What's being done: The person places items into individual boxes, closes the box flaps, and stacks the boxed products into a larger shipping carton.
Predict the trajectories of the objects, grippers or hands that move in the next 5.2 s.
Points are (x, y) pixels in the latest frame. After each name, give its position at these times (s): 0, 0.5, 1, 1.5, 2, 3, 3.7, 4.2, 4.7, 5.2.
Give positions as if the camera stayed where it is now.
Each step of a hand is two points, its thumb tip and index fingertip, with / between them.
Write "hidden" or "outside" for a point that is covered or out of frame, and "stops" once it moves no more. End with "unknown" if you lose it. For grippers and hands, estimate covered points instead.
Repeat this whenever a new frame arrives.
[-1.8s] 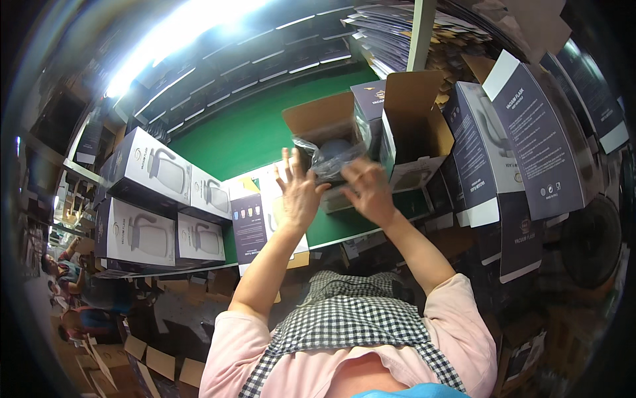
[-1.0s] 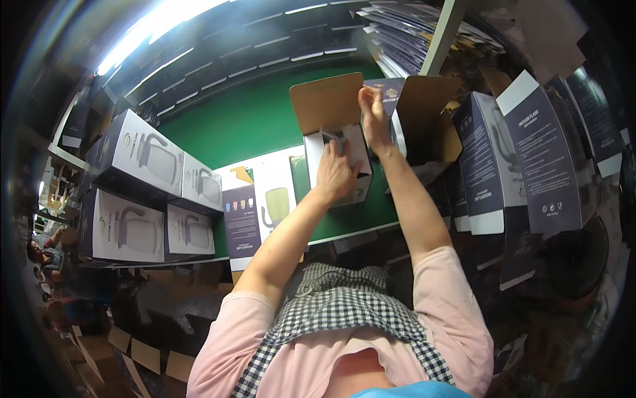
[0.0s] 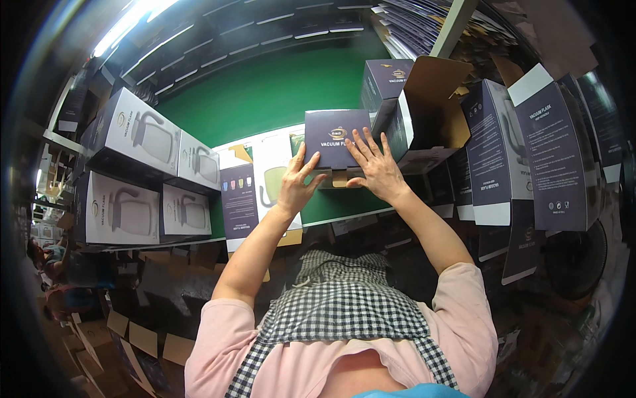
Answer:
purple vacuum flask box: (338, 145) (339, 144) (338, 144) (338, 128) (343, 97) (321, 108) stops
purple and white vacuum flask box: (254, 194) (254, 194) (254, 194) (254, 194) (254, 194) (279, 187) (266, 188) (251, 191) (259, 176) (264, 183)
left hand: (325, 173)/(321, 154) (340, 165)/(338, 159) (326, 137)/(317, 130) (325, 129)/(311, 119) (312, 159)/(287, 152) (275, 148)/(283, 142) (174, 176)/(210, 162) (195, 211)/(205, 204) (229, 204)/(219, 191) (204, 170)/(197, 163)
right hand: (348, 184)/(349, 140) (348, 176)/(348, 169) (344, 175)/(342, 165) (343, 151)/(376, 125) (349, 119)/(365, 99) (240, 102)/(233, 104) (319, 58)/(294, 50) (269, 84)/(275, 51) (305, 79)/(306, 55) (255, 149)/(250, 91)

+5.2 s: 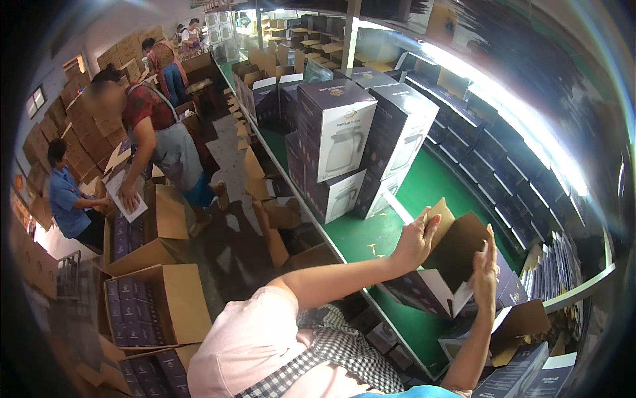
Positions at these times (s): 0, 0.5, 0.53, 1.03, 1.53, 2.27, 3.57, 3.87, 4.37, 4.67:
purple and white vacuum flask box: (442, 267) (397, 243) (398, 243) (404, 241) (411, 253) (467, 274) hidden hidden hidden hidden
left hand: (437, 221)/(431, 210) (392, 202)/(391, 206) (391, 202)/(391, 206) (410, 224)/(405, 200) (404, 241)/(409, 206) (435, 271)/(434, 272) outside outside outside outside
right hand: (471, 253)/(490, 226) (398, 248)/(412, 223) (400, 247)/(413, 223) (415, 233)/(423, 225) (416, 265)/(398, 256) (441, 302)/(456, 302) outside outside outside outside

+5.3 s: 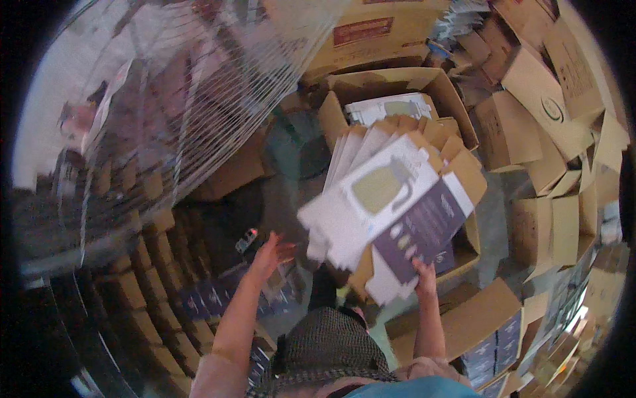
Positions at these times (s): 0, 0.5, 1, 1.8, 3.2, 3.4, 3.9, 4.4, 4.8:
stack of flat unfolded flask boxes: (393, 207) (327, 378) outside outside outside stops
left hand: (273, 232)/(287, 237) (316, 381)/(275, 355) outside outside outside outside outside outside unknown
right hand: (415, 262)/(417, 248) (424, 356)/(432, 324) outside outside outside outside outside unknown

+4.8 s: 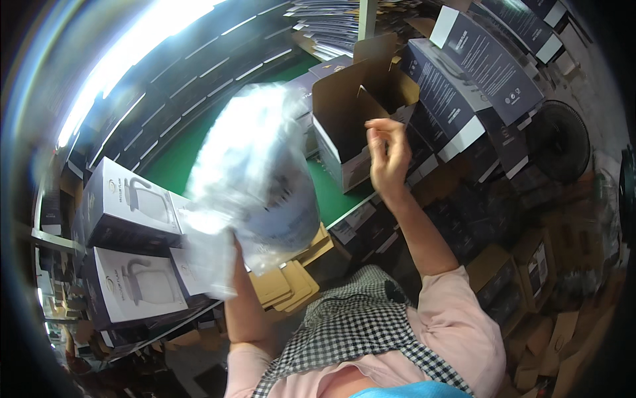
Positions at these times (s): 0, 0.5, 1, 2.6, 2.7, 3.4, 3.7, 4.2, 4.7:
purple and white vacuum flask box: (353, 129) (358, 157) (354, 132) (347, 154) (346, 154) (344, 158) (345, 158) stops
blue flask in clear plastic bag: (258, 184) (379, 102) (352, 128) hidden hidden hidden hidden hidden hidden
left hand: (209, 192)/(219, 191) (344, 86)/(339, 83) (327, 131)/(320, 103) (323, 164)/(322, 157) (330, 161)/(329, 151) (336, 194)/(312, 176) (334, 195)/(315, 174) (325, 189)/(312, 178) (344, 191)/(342, 177)
right hand: (368, 134)/(372, 124) (364, 149)/(382, 121) (377, 155)/(397, 122) (371, 151)/(354, 128) (370, 153)/(354, 130) (369, 184)/(353, 159) (370, 186)/(352, 160) (372, 191)/(354, 154) (365, 199)/(362, 198)

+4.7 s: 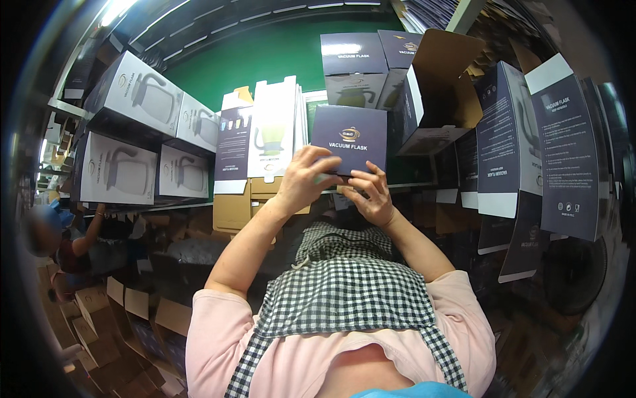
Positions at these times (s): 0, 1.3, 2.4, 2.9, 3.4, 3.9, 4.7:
purple vacuum flask box: (354, 68) (354, 68) (342, 82) (344, 80) (344, 80) (344, 80) (310, 110)
purple vacuum flask box: (399, 56) (399, 56) (399, 56) (392, 42) (347, 35) (353, 44) (292, 21)
purple and white vacuum flask box: (349, 144) (348, 142) (347, 138) (347, 138) (347, 138) (347, 138) (334, 182)
left hand: (331, 173)/(335, 159) (316, 141)/(317, 143) (325, 59)/(311, 56) (378, 33)/(369, 41) (334, 25)/(331, 29) (307, 73)/(304, 71) (302, 212)/(325, 194)
right hand: (349, 192)/(345, 189) (382, 145)/(384, 133) (368, 101)/(394, 92) (390, 46)/(401, 43) (364, 31)/(382, 22) (331, 31)/(343, 23) (279, 40)/(288, 35)

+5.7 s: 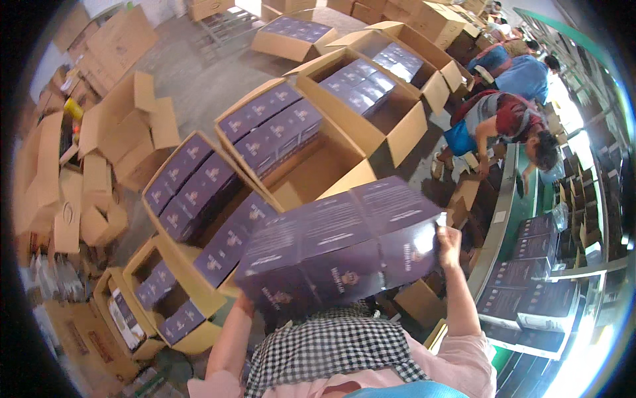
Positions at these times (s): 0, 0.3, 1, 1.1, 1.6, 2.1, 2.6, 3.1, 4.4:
purple vacuum flask box: (340, 247) (344, 198) (329, 206) (322, 212) (257, 288) (171, 354) (125, 305) (133, 281) (152, 282)
purple vacuum flask box: (405, 227) (389, 180) (371, 171) (364, 175) (286, 228) (182, 313) (139, 280) (147, 264) (169, 270)
purple and white vacuum flask box: (274, 271) (294, 222) (284, 246) (279, 255) (239, 333) (175, 385) (121, 331) (125, 297) (142, 293)
right hand: (438, 228)/(434, 237) (413, 178)/(415, 186) (400, 147)/(394, 160) (390, 149)/(385, 163) (315, 204)/(317, 206) (192, 300)/(200, 295) (149, 272)/(152, 269) (149, 264)/(156, 260) (171, 276)/(171, 274)

